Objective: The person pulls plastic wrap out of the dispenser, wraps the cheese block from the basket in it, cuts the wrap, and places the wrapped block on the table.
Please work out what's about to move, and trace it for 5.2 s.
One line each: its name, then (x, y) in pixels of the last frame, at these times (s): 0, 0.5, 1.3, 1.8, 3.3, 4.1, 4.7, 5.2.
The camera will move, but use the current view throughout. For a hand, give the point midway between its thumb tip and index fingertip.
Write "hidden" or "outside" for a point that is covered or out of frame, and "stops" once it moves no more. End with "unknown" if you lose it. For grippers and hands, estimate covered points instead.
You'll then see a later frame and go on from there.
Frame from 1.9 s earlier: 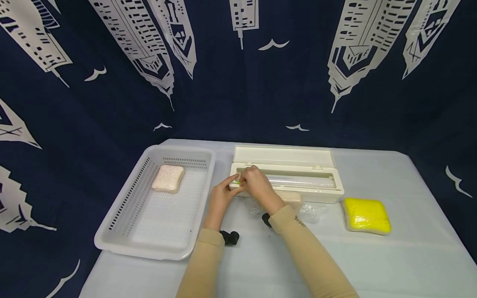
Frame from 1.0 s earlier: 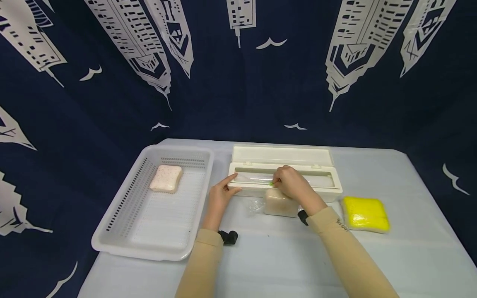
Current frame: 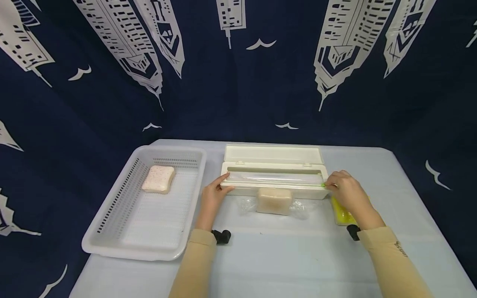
white cheese block in plastic wrap: (274, 201) (274, 201) (274, 201) (274, 201) (275, 203) (274, 226) (273, 231) (273, 231)
left hand: (236, 180) (237, 180) (237, 188) (241, 201) (263, 202) (261, 222) (257, 222) (248, 216)
right hand: (327, 186) (329, 186) (321, 192) (321, 208) (295, 204) (299, 226) (298, 228) (318, 219)

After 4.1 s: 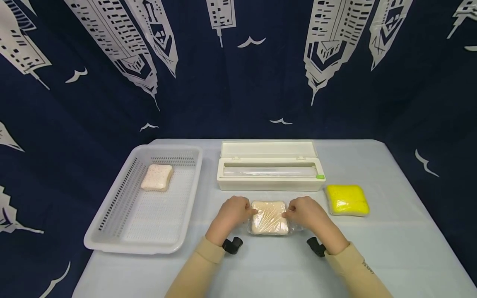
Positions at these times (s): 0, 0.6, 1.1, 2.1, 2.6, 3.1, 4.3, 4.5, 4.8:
left hand: (257, 215) (254, 215) (244, 210) (249, 218) (251, 219) (252, 220) (263, 216) (272, 223) (285, 235)
right hand: (294, 217) (293, 219) (312, 210) (304, 216) (280, 223) (267, 229) (283, 222) stops

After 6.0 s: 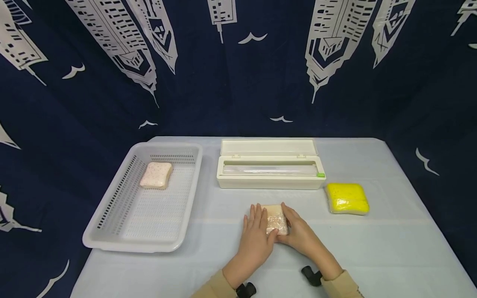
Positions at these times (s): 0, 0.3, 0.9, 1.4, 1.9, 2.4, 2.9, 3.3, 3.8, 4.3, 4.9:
white cheese block in plastic wrap: (269, 221) (268, 221) (268, 221) (270, 214) (272, 229) (272, 230) (269, 230) (269, 230) (337, 230) (358, 231) (358, 229)
left hand: (275, 218) (251, 203) (255, 209) (259, 209) (263, 238) (251, 227) (239, 221) stops
right hand: (283, 221) (289, 214) (290, 210) (293, 211) (292, 233) (290, 230) (281, 227) (283, 229) (350, 231) (373, 230) (374, 227)

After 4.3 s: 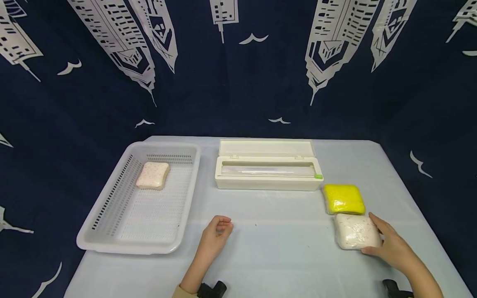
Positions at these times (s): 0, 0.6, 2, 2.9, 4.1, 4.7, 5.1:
clear plastic wrap sheet: hidden hidden (269, 172) (271, 173) (270, 154) (272, 142) (274, 136)
left hand: (237, 223) (237, 221) (235, 168) (240, 166) (233, 140) (231, 122) (228, 110)
right hand: (370, 231) (371, 229) (315, 176) (314, 176) (320, 143) (331, 123) (341, 110)

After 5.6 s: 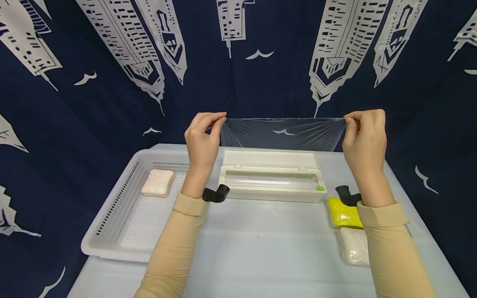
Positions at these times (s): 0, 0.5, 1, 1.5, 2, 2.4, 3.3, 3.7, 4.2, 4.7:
clear plastic wrap sheet: (280, 144) (283, 151) (281, 190) (273, 233) (272, 234) stops
left hand: (230, 116) (228, 130) (226, 191) (226, 263) (230, 279) (228, 277) (228, 273) (227, 273) (226, 268) (191, 216)
right hand: (355, 116) (363, 136) (362, 208) (334, 273) (327, 286) (322, 284) (326, 275) (322, 281) (328, 273) (324, 276)

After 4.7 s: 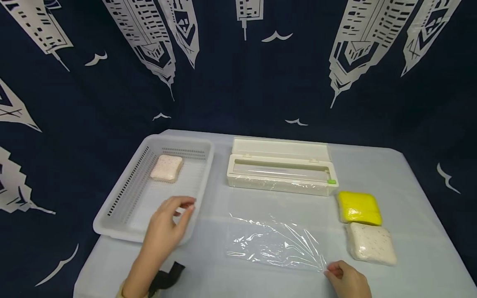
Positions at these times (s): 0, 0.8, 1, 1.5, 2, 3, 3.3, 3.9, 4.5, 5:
pink speckled cheese block: (167, 168) (168, 168) (169, 168) (169, 167) (190, 142) (277, 220) (281, 229) stops
left hand: (200, 205) (168, 158) (171, 168) (169, 167) (191, 146) (279, 217) (283, 227) (279, 228) (245, 263) (245, 255)

